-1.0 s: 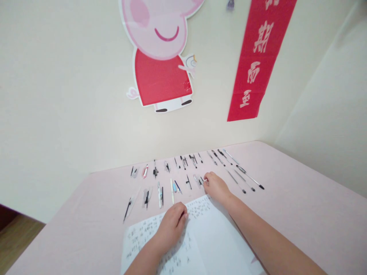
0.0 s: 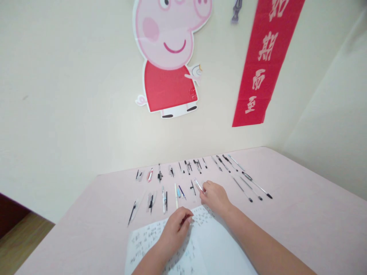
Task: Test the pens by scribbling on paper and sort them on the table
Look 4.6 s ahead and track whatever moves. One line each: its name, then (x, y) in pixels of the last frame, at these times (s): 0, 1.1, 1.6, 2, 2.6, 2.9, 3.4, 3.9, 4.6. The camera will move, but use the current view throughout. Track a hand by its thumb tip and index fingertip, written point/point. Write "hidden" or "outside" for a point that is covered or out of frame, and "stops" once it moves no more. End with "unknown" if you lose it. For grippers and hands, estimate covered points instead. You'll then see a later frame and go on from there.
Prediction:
clear pen front barrel: (199, 186) (182, 214) (182, 214) (181, 214) (181, 214) (181, 214) (180, 214) (180, 213) (177, 210)
left hand: (190, 218)/(193, 219) (184, 212)/(187, 210) (184, 212)/(187, 211) (185, 212)/(187, 211) (184, 212)/(187, 211) (184, 212)/(187, 211) (184, 212)/(187, 210) (182, 211)/(185, 208) (179, 209)/(182, 206)
right hand: (202, 190)/(204, 193) (204, 186)/(199, 183) (204, 189)/(198, 185) (203, 190)/(196, 188) (203, 188)/(195, 186) (201, 190)/(195, 192) (199, 192)/(199, 195) (199, 191)/(197, 193) (191, 201)/(188, 202)

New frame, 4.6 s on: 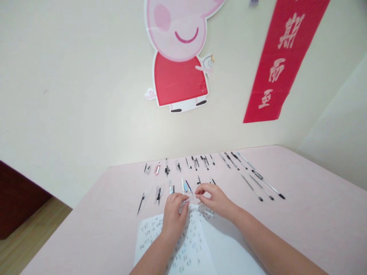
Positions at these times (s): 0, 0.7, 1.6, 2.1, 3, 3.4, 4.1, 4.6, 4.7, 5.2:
short black pen insert: hidden (210, 184) (210, 185) (209, 185) (201, 186) (195, 195) (191, 197) stops
right hand: (198, 195)/(196, 196) (197, 201)/(195, 201) (215, 185)/(208, 183) (213, 186)/(207, 183) (205, 186)/(199, 185) (199, 192)/(192, 186) (196, 196)/(189, 190) stops

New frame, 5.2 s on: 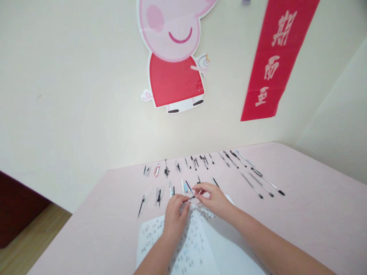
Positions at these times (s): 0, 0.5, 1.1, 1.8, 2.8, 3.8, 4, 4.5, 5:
black ink refill: (216, 183) (216, 183) (216, 183) (217, 182) (216, 178) (199, 191) (197, 195) (194, 198) (194, 196)
right hand: (198, 195)/(191, 191) (198, 196)/(191, 191) (207, 181)/(202, 179) (214, 181)/(210, 179) (219, 180)/(216, 179) (203, 191)/(199, 192) (199, 193)/(193, 189) (197, 197)/(192, 189) (213, 183)/(208, 183)

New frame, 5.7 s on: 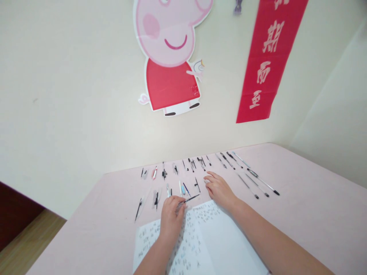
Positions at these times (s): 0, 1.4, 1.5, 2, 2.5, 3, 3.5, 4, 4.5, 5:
clear pen rear barrel: hidden hidden hidden hidden (209, 183) (208, 183) (204, 186) (201, 188) (199, 191) (196, 194)
right hand: (209, 186)/(205, 190) (201, 188)/(198, 191) (201, 189)/(198, 191) (199, 192)/(196, 193) (211, 181)/(209, 180) (212, 185)/(210, 182) (207, 187)/(205, 187) (205, 188)/(203, 189) (204, 189)/(201, 190) (200, 193)/(194, 192)

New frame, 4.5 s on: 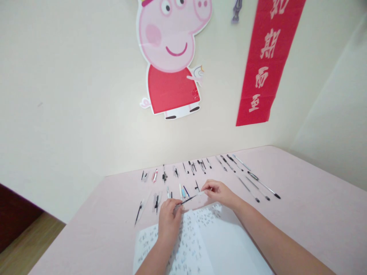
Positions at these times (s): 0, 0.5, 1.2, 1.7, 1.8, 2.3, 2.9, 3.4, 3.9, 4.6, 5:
clear pen rear barrel: (199, 194) (196, 197) (194, 198) stops
right hand: (204, 192)/(201, 193) (201, 197)/(194, 195) (199, 198)/(197, 196) (199, 198)/(198, 196) (198, 198)/(198, 196) (198, 199)/(197, 198) (199, 199)/(197, 199) (196, 198)/(201, 202) (198, 191)/(203, 204) (198, 194)/(203, 203) (198, 196)/(202, 202)

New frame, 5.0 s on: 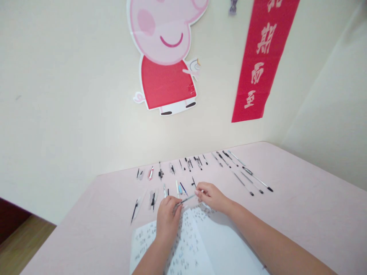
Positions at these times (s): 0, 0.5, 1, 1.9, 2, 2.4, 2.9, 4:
right hand: (195, 192)/(199, 197) (195, 193)/(197, 196) (195, 190)/(203, 199) (194, 192)/(200, 199) (194, 193)/(194, 194) (196, 192)/(189, 189) stops

